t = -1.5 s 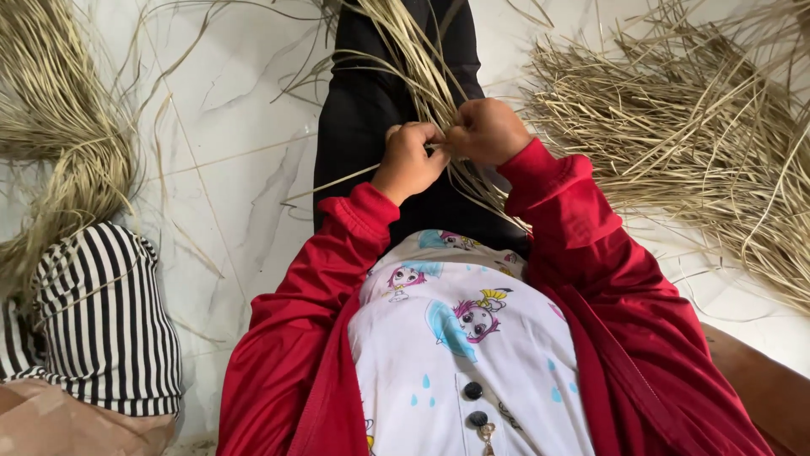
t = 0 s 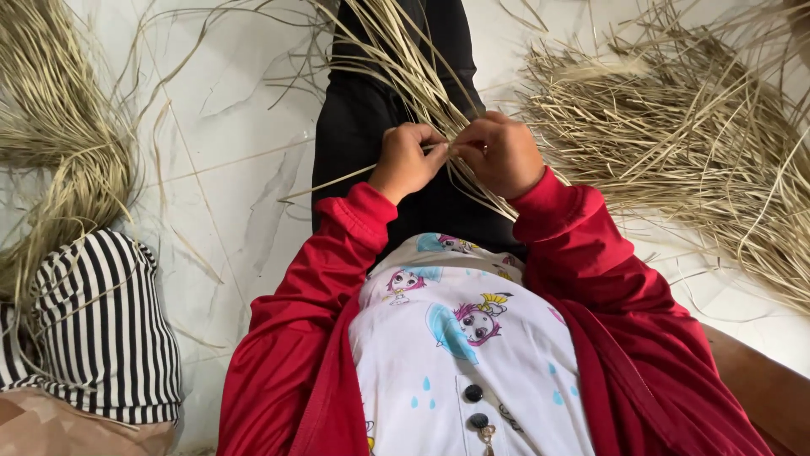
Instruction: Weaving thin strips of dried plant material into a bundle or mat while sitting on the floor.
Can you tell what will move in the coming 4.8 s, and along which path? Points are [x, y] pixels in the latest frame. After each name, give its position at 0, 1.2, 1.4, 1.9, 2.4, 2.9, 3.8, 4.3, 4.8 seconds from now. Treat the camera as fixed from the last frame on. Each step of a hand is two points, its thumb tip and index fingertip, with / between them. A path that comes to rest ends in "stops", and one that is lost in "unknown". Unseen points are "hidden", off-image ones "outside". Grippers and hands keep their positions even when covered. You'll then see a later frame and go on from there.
left hand: [446, 151]/[444, 148] [443, 138]/[441, 142] [441, 138]/[440, 142] [444, 140]/[441, 142] [444, 140]/[444, 143] [448, 145]/[448, 139] [440, 136]/[442, 137] [443, 132]/[438, 134] [446, 131]/[436, 133]
right hand: [453, 147]/[455, 140] [447, 166]/[441, 165] [459, 159]/[456, 160] [456, 161]/[464, 162] [456, 167]/[450, 168] [456, 126]/[447, 120] [462, 148]/[456, 148] [438, 167]/[437, 163] [456, 148]/[457, 157]

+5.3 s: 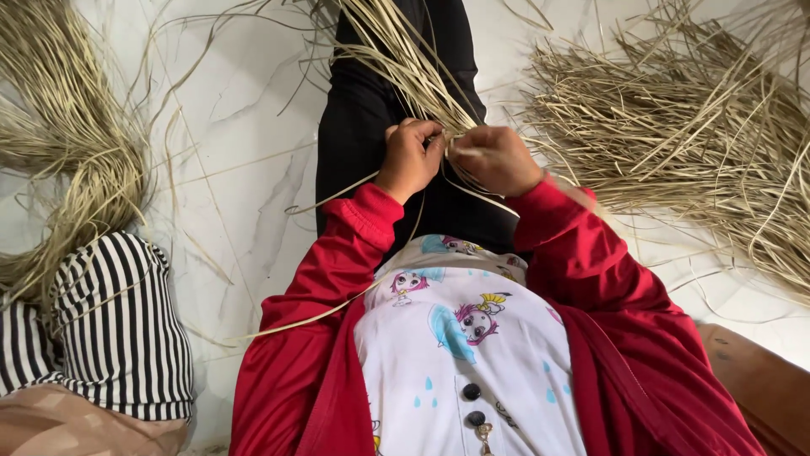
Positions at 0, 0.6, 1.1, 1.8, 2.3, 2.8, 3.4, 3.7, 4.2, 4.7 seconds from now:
right hand: [459, 158]/[452, 154] [447, 133]/[443, 126] [447, 134]/[449, 129] [459, 164]/[448, 165] [460, 153]/[470, 159] [462, 143]/[462, 150] [458, 126]/[468, 116] [456, 133]/[455, 126] [454, 164]/[450, 165] [454, 145]/[457, 150]

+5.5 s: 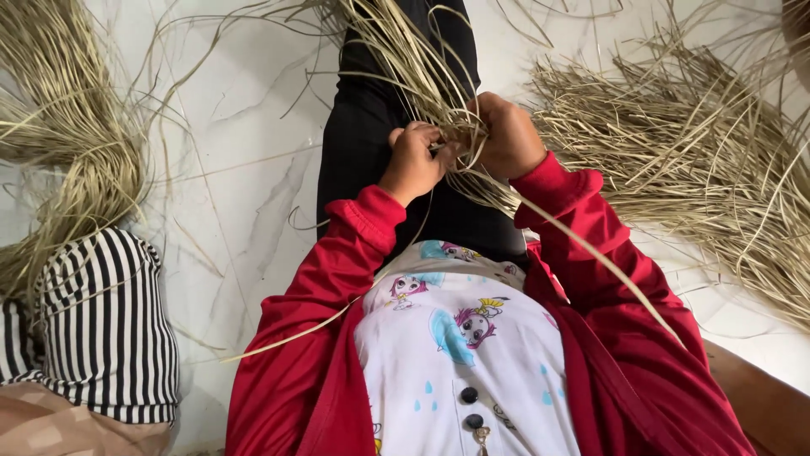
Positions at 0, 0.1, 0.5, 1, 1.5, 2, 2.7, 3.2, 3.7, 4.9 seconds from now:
left hand: [457, 149]/[446, 147] [456, 150]/[445, 146] [459, 149]/[451, 149] [465, 147]/[448, 134] [465, 145]/[455, 140] [454, 141]/[450, 141] [449, 132]/[447, 137] [451, 126]/[446, 129] [460, 132]/[448, 132] [461, 149]/[455, 135]
right hand: [452, 144]/[463, 118] [454, 142]/[466, 119] [472, 137]/[472, 133] [461, 128]/[460, 122] [458, 134]/[464, 127] [464, 140]/[462, 133] [449, 169]/[446, 167] [459, 167]/[447, 159] [462, 148]/[475, 148] [463, 137]/[465, 107]

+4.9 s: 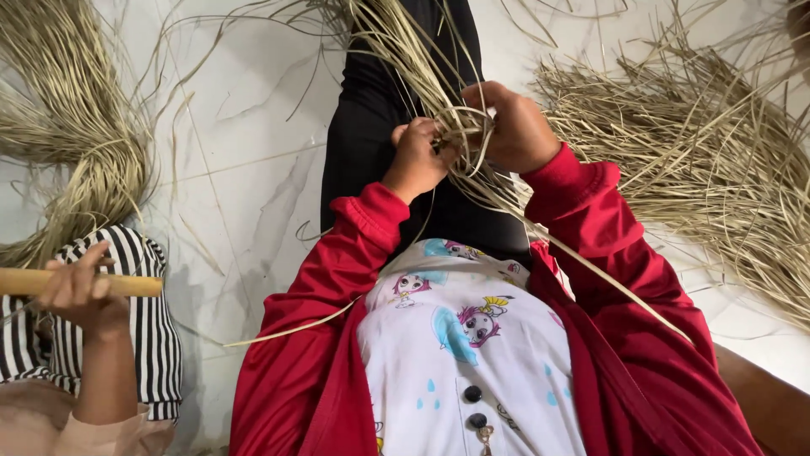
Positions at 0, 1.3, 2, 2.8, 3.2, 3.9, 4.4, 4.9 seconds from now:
left hand: [462, 149]/[457, 134] [457, 135]/[452, 141] [460, 129]/[448, 129] [453, 131]/[446, 131] [464, 145]/[459, 137] [461, 145]/[454, 141] [461, 144]/[449, 124] [462, 138]/[454, 136]
right hand: [464, 137]/[466, 106] [457, 165]/[450, 164] [477, 148]/[474, 142] [451, 153]/[459, 158] [463, 141]/[463, 140] [463, 139]/[469, 131] [462, 141]/[472, 130] [454, 167]/[452, 163]

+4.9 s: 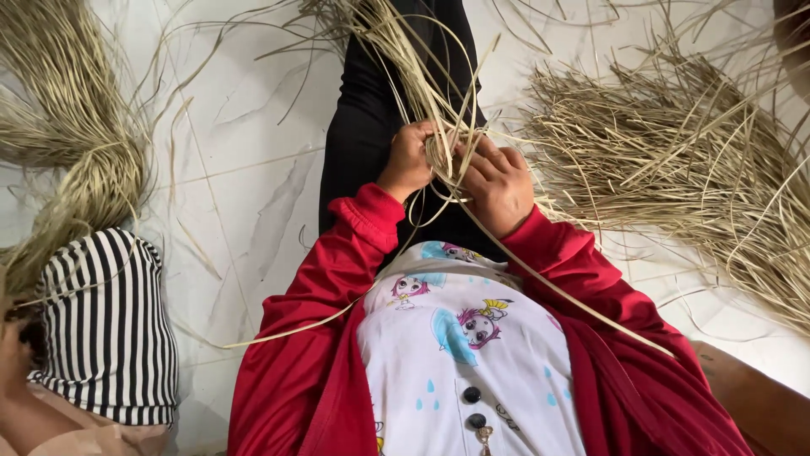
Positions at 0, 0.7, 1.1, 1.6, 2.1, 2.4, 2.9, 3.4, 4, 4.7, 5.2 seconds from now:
partly woven bundle of dried strips: [452, 141] [462, 142] [464, 142] [465, 141] [461, 139] [459, 146] [458, 151] [463, 154] [467, 146] [457, 146] [451, 148]
left hand: [462, 141]/[454, 139] [459, 138]/[454, 137] [460, 141]/[453, 136] [472, 148]/[459, 142] [446, 132]/[446, 126] [465, 144]/[462, 141] [467, 140]/[460, 140] [468, 142]/[464, 138] [460, 148]/[456, 138] [466, 134]/[459, 131] [463, 136]/[457, 139]
right hand: [455, 168]/[452, 164] [475, 145]/[481, 158] [450, 155]/[458, 156] [468, 137]/[481, 133] [466, 144]/[468, 130] [478, 167]/[473, 160] [464, 167]/[457, 165] [468, 160]/[472, 163] [470, 155]/[481, 147] [476, 166]/[470, 164] [456, 178]/[450, 167]

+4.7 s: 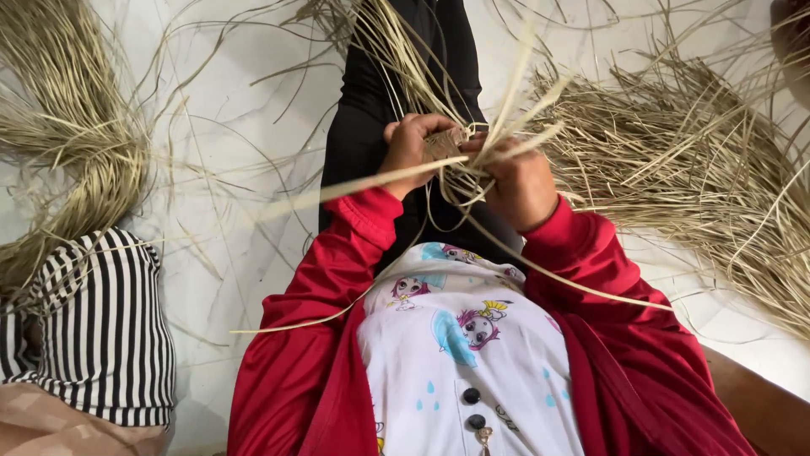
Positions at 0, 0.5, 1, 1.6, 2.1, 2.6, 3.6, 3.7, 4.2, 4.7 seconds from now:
left hand: [465, 136]/[458, 133] [461, 138]/[456, 141] [467, 138]/[459, 137] [462, 147]/[462, 138] [469, 155]/[459, 145] [465, 147]/[454, 136] [449, 148]/[449, 145] [450, 156]/[450, 149] [459, 165]/[458, 154] [463, 155]/[458, 150]
right hand: [474, 168]/[468, 165] [455, 180]/[448, 169] [465, 152]/[471, 150] [461, 159]/[462, 143] [472, 125]/[470, 123] [471, 173]/[463, 154] [457, 170]/[461, 165] [456, 167]/[459, 162] [457, 156]/[464, 153] [486, 154]/[494, 151]

